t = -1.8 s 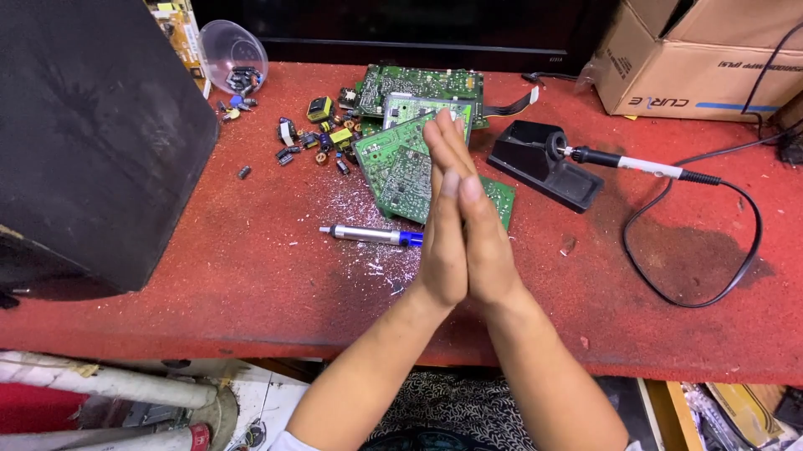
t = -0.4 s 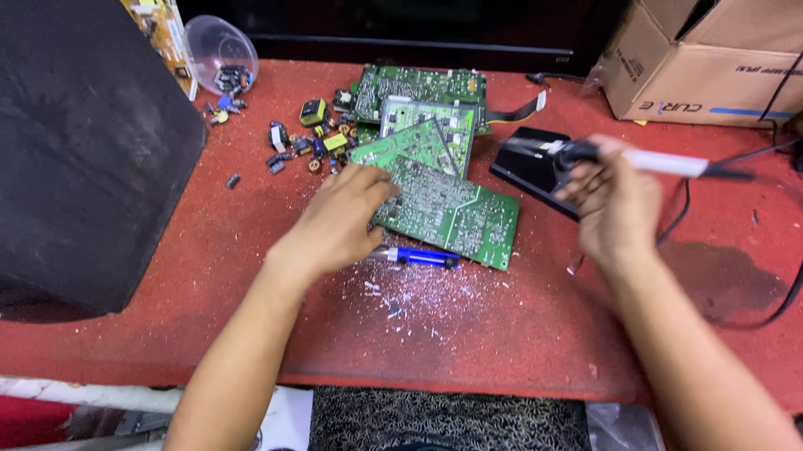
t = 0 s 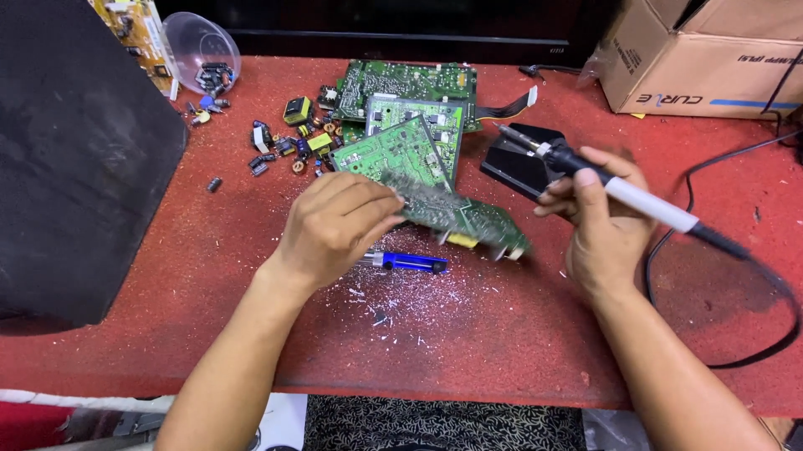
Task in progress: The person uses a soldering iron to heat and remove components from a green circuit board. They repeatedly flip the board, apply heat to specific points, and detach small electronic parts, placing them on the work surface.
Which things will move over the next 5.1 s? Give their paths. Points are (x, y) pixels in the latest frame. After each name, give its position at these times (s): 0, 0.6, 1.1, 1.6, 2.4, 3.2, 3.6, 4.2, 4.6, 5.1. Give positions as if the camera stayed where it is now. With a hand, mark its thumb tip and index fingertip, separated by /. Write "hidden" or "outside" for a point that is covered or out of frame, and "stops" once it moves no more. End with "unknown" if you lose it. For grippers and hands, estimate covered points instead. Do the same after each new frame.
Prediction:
green and brown circuit board with yellow transformer: (452, 215) (435, 194) (433, 189) (422, 200) (426, 190) (419, 192) (418, 192) (420, 192) stops
white and black soldering iron: (617, 188) (593, 188) (528, 210) (503, 237) (552, 202) (554, 210) (541, 251) (548, 234) (553, 228) (562, 220)
left hand: (401, 217)/(399, 210) (373, 158)/(378, 155) (392, 191)/(396, 190) (374, 241)/(380, 240) (408, 253)/(385, 153) (414, 256)/(387, 153) (417, 254)/(391, 155) stops
right hand: (585, 171)/(590, 148) (562, 172)/(577, 142) (483, 199)/(490, 176) (473, 229)/(467, 209) (514, 200)/(514, 200) (514, 207)/(517, 208) (489, 239)/(498, 234) (497, 223)/(508, 223) (502, 217)/(506, 211) (517, 214)/(516, 212)

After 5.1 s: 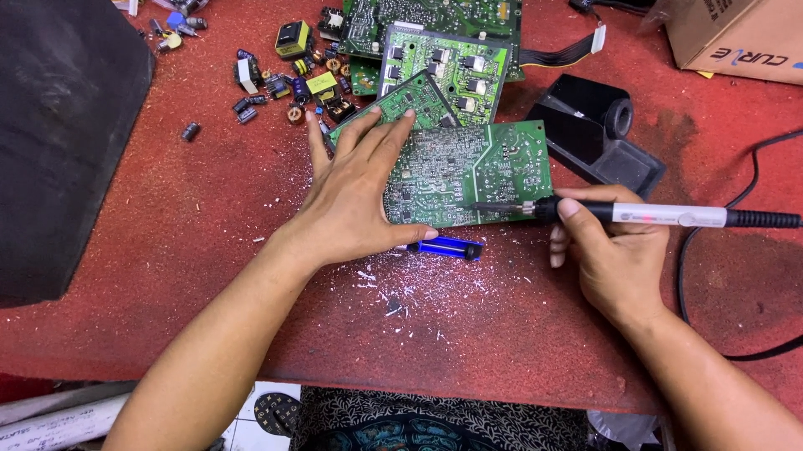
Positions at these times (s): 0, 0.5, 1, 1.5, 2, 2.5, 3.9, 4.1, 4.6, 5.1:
green and brown circuit board with yellow transformer: (465, 174) (467, 175) (467, 175) (467, 173) (464, 171) (469, 168) (471, 153) (483, 155) (481, 153) (453, 144)
white and black soldering iron: (621, 213) (618, 208) (618, 204) (611, 208) (607, 167) (629, 146) (728, 146) outside (691, 123) (697, 135)
left hand: (437, 237)/(409, 113) (439, 236)/(409, 110) (442, 235)/(410, 110) (437, 233)/(418, 123) (447, 232)/(431, 123) (440, 189)/(449, 176) (478, 151)/(430, 70) (479, 154)/(415, 52) (479, 149)/(407, 43) (471, 143)/(307, 75)
right hand: (564, 200)/(561, 196) (565, 196)/(562, 201) (565, 190)/(562, 196) (547, 197)/(552, 196) (537, 167)/(542, 173) (560, 141)/(565, 162) (692, 108)/(695, 76) (777, 90)/(773, 102) (650, 94)/(637, 142) (518, 184)/(523, 157)

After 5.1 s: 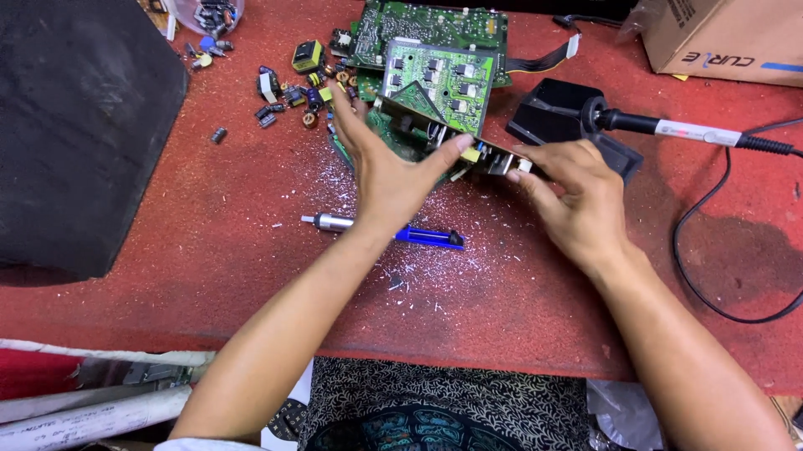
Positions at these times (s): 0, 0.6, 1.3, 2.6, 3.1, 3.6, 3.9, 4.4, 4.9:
green and brown circuit board with yellow transformer: (454, 142) (428, 136) (430, 132) (432, 133) (420, 160) (414, 170) (416, 168) (404, 154) (419, 155)
left hand: (469, 140)/(328, 86) (455, 151)/(342, 111) (463, 155)/(340, 108) (454, 159)/(351, 89) (464, 215)/(350, 91) (355, 115)/(402, 119) (357, 123)/(401, 119) (427, 191)/(326, 107) (441, 181)/(337, 119)
right hand: (513, 177)/(516, 152) (493, 193)/(492, 167) (481, 203)/(493, 163) (490, 193)/(494, 162) (476, 212)/(483, 176) (551, 181)/(556, 184) (653, 130)/(672, 142) (597, 163)/(605, 155) (474, 184)/(474, 174)

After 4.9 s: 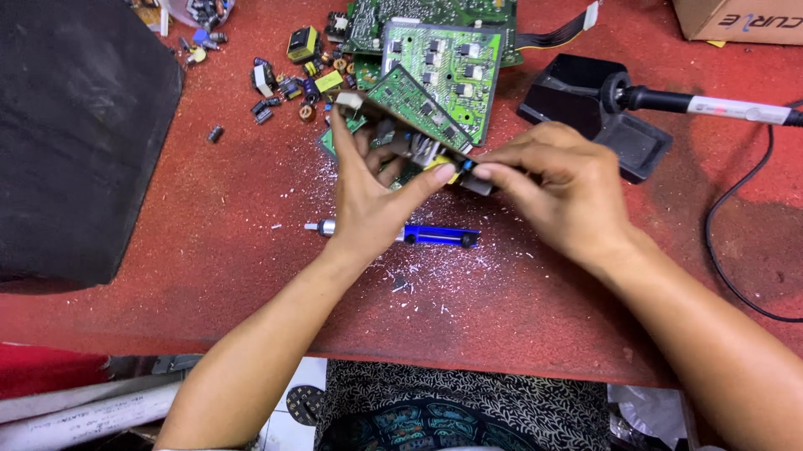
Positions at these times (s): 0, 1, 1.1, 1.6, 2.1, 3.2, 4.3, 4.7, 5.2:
green and brown circuit board with yellow transformer: (420, 144) (437, 152) (436, 152) (427, 170) (434, 173) (425, 167) stops
white and black soldering iron: (703, 105) (715, 104) (720, 102) (786, 91) (649, 168) (630, 191) (608, 229) (609, 215) (613, 202)
left hand: (444, 172)/(335, 108) (459, 181)/(362, 102) (459, 192)/(372, 102) (442, 212)/(362, 102) (456, 227)/(385, 110) (444, 199)/(365, 112) (449, 202)/(364, 117) (449, 203)/(365, 119) (453, 203)/(359, 115)
right hand: (481, 174)/(480, 163) (714, 91)/(705, 116) (728, 85)/(708, 113) outside/(797, 120) (634, 155)/(610, 155) (616, 181)/(591, 177) (582, 225)/(573, 206) (590, 211)/(574, 196) (597, 197)/(581, 183)

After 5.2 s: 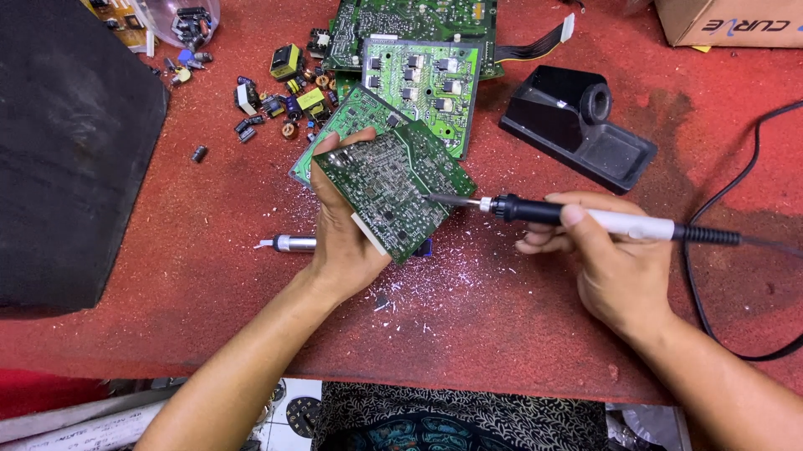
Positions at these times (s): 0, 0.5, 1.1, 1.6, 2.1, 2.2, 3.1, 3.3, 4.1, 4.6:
green and brown circuit board with yellow transformer: (395, 188) (392, 188) (395, 190) (393, 187) (393, 187) (392, 186) (395, 142) (396, 143) (392, 134) (423, 134)
white and black soldering iron: (580, 218) (580, 207) (580, 210) (577, 219) (564, 254) (556, 261) (509, 142) (511, 143) (506, 141) (532, 114)
left hand: (426, 220)/(326, 141) (421, 216)/(329, 140) (424, 219)/(325, 143) (422, 222)/(326, 145) (427, 220)/(322, 142) (425, 218)/(321, 144) (422, 166)/(302, 115) (418, 169)/(305, 112) (422, 163)/(305, 102) (392, 138)/(368, 97)
right hand: (567, 212)/(553, 197) (571, 196)/(549, 192) (569, 196)/(545, 198) (565, 207)/(548, 201) (542, 251)/(536, 232) (537, 255)/(530, 238) (462, 159)/(480, 120) (463, 156)/(484, 119) (459, 151)/(477, 112) (501, 108)/(509, 86)

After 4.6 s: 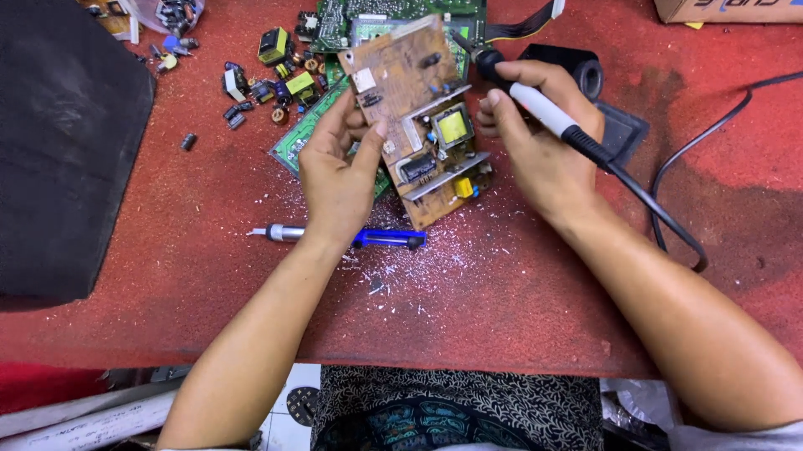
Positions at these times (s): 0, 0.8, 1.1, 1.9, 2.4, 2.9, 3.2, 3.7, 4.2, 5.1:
green and brown circuit board with yellow transformer: (417, 121) (422, 125) (425, 125) (377, 112) (379, 124) (385, 167) (405, 138) (411, 139) stops
white and black soldering iron: (527, 98) (511, 88) (512, 82) (503, 120) (496, 141) (598, 107) (632, 101) (600, 139) (588, 146) (590, 150)
blue and silver desoldering pump: (359, 237) (359, 237) (359, 237) (287, 268) (321, 250) (344, 237) stops
left hand: (384, 126)/(359, 84) (396, 148)/(367, 101) (399, 148)/(371, 101) (419, 154)/(321, 99) (418, 163)/(324, 73) (402, 221)/(366, 114) (422, 194)/(391, 82) (424, 189)/(402, 83) stops
right hand: (495, 93)/(503, 70) (449, 149)/(491, 57) (454, 147)/(498, 56) (431, 174)/(493, 82) (438, 171)/(476, 119) (573, 103)/(552, 71) (662, 80)/(602, 72) (590, 124)/(567, 127) (582, 135)/(561, 135) (582, 138)/(558, 136)

